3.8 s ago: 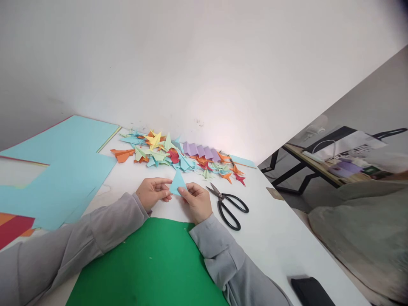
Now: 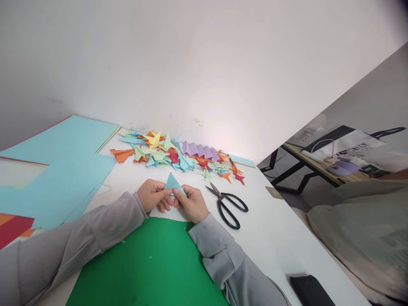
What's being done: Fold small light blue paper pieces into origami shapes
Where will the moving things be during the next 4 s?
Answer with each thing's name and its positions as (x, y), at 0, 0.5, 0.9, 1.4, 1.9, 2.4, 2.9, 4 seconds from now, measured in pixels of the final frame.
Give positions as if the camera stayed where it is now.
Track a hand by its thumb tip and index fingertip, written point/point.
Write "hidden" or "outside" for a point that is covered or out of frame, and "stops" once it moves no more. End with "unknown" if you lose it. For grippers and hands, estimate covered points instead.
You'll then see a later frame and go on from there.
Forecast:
left hand: (179, 192)/(172, 200) (176, 188)/(170, 196) (174, 187)/(170, 195) (178, 194)/(172, 202) (179, 192)/(173, 203) (179, 199)/(174, 202) (180, 198)/(169, 200) (173, 181)/(168, 190)
right hand: (173, 188)/(177, 201) (177, 186)/(181, 199) (181, 185)/(186, 197) (171, 194)/(175, 205) (173, 195)/(179, 204) (174, 194)/(176, 204) (173, 193)/(182, 205) (172, 196)/(172, 206)

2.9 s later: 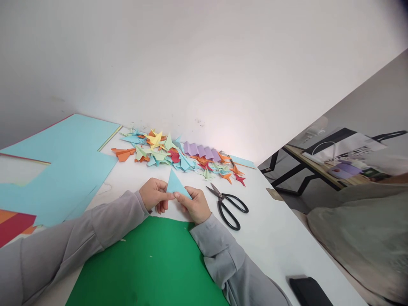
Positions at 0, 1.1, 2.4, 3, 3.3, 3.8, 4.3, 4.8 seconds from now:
small folded light blue paper: (176, 186) (179, 185) (184, 188) (177, 184) (176, 183) (172, 205) (175, 209) (178, 211)
left hand: (182, 198)/(170, 200) (175, 181)/(169, 190) (180, 193)/(171, 195) (175, 183)/(166, 186) (173, 182)/(165, 184) (176, 193)/(168, 196) (176, 199)/(172, 203) (174, 199)/(172, 203)
right hand: (174, 193)/(183, 205) (174, 196)/(173, 206) (173, 195)/(179, 208) (172, 194)/(176, 206) (171, 194)/(182, 208) (179, 189)/(180, 190) (175, 195)/(177, 197) (175, 198)/(178, 200)

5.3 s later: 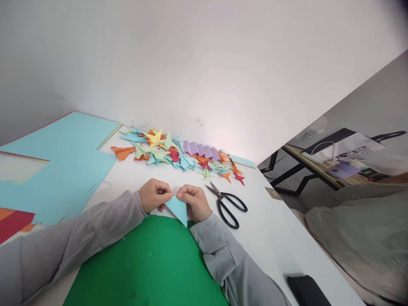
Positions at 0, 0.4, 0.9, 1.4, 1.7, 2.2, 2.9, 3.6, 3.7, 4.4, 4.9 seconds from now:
small folded light blue paper: (178, 209) (180, 206) (185, 202) (168, 198) (165, 201) (166, 198) (166, 194) (174, 189) (175, 189) (174, 195) (173, 211)
left hand: (174, 197)/(171, 200) (173, 194)/(170, 199) (171, 186)/(168, 191) (174, 184)/(169, 188) (175, 189)/(173, 192) (174, 185)/(171, 187) (171, 180)/(169, 183) (176, 191)/(175, 178) (175, 189)/(172, 173) (168, 177)/(169, 190) (176, 199)/(174, 200)
right hand: (176, 195)/(179, 197) (180, 194)/(183, 196) (187, 190)/(190, 193) (176, 193)/(177, 196) (174, 195)/(174, 200) (176, 194)/(177, 200) (181, 187)/(180, 192) (182, 186)/(183, 182) (184, 185)/(183, 182) (180, 190)/(181, 197) (174, 193)/(178, 203)

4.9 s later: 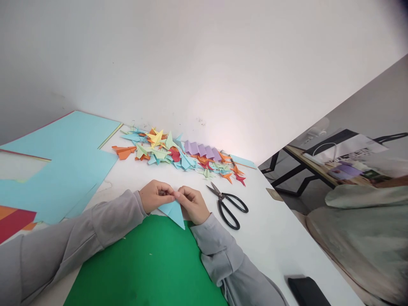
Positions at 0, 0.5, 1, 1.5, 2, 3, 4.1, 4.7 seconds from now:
small folded light blue paper: (174, 211) (175, 212) (183, 204) (190, 200) (189, 202) (182, 191) (178, 181) (173, 184)
left hand: (176, 199)/(175, 200) (176, 199)/(168, 204) (174, 196)/(171, 202) (169, 188)/(166, 195) (178, 195)/(169, 201) (178, 190)/(176, 196) (185, 181)/(180, 170) (179, 189)/(177, 176)
right hand: (175, 193)/(179, 203) (174, 194)/(181, 206) (182, 187)/(190, 200) (191, 182)/(193, 193) (189, 184)/(193, 196) (186, 179)/(186, 192) (186, 172)/(183, 177) (173, 181)/(175, 174)

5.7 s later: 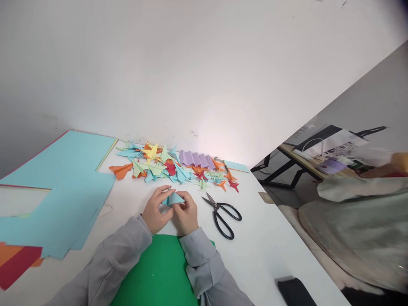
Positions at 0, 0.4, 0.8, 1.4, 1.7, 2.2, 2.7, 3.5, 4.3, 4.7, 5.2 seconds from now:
small folded light blue paper: (173, 199) (176, 199) (177, 201) (178, 208) (176, 208) (175, 209) (173, 205) (172, 203) (169, 205) (170, 207) (174, 210)
left hand: (172, 208)/(177, 189) (173, 198)/(176, 191) (171, 193)/(175, 193) (178, 202)/(179, 197) (176, 203)/(178, 196) (176, 204)/(177, 198) (174, 198)/(176, 196) (172, 197)/(173, 193) (171, 196)/(172, 196) (172, 196)/(171, 196) (177, 204)/(176, 204)

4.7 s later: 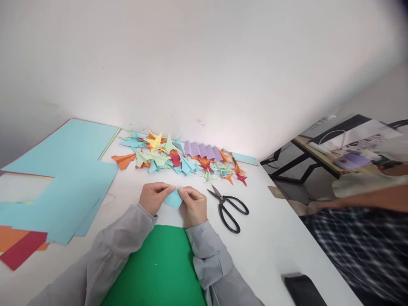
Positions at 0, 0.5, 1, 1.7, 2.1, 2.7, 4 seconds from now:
small folded light blue paper: (173, 199) (178, 202) (179, 197) (177, 198) (179, 197) (184, 195) (181, 197)
left hand: (176, 188)/(175, 188) (181, 197)/(180, 197) (180, 196)/(178, 195) (182, 201)/(179, 200) (184, 203)/(181, 192) (182, 193)/(180, 195) (180, 203)/(173, 197)
right hand: (179, 189)/(179, 194) (179, 190)/(179, 191) (182, 189)/(183, 190) (179, 190)/(180, 194) (181, 188)/(182, 191) (186, 185)/(187, 189) (184, 187)/(181, 193)

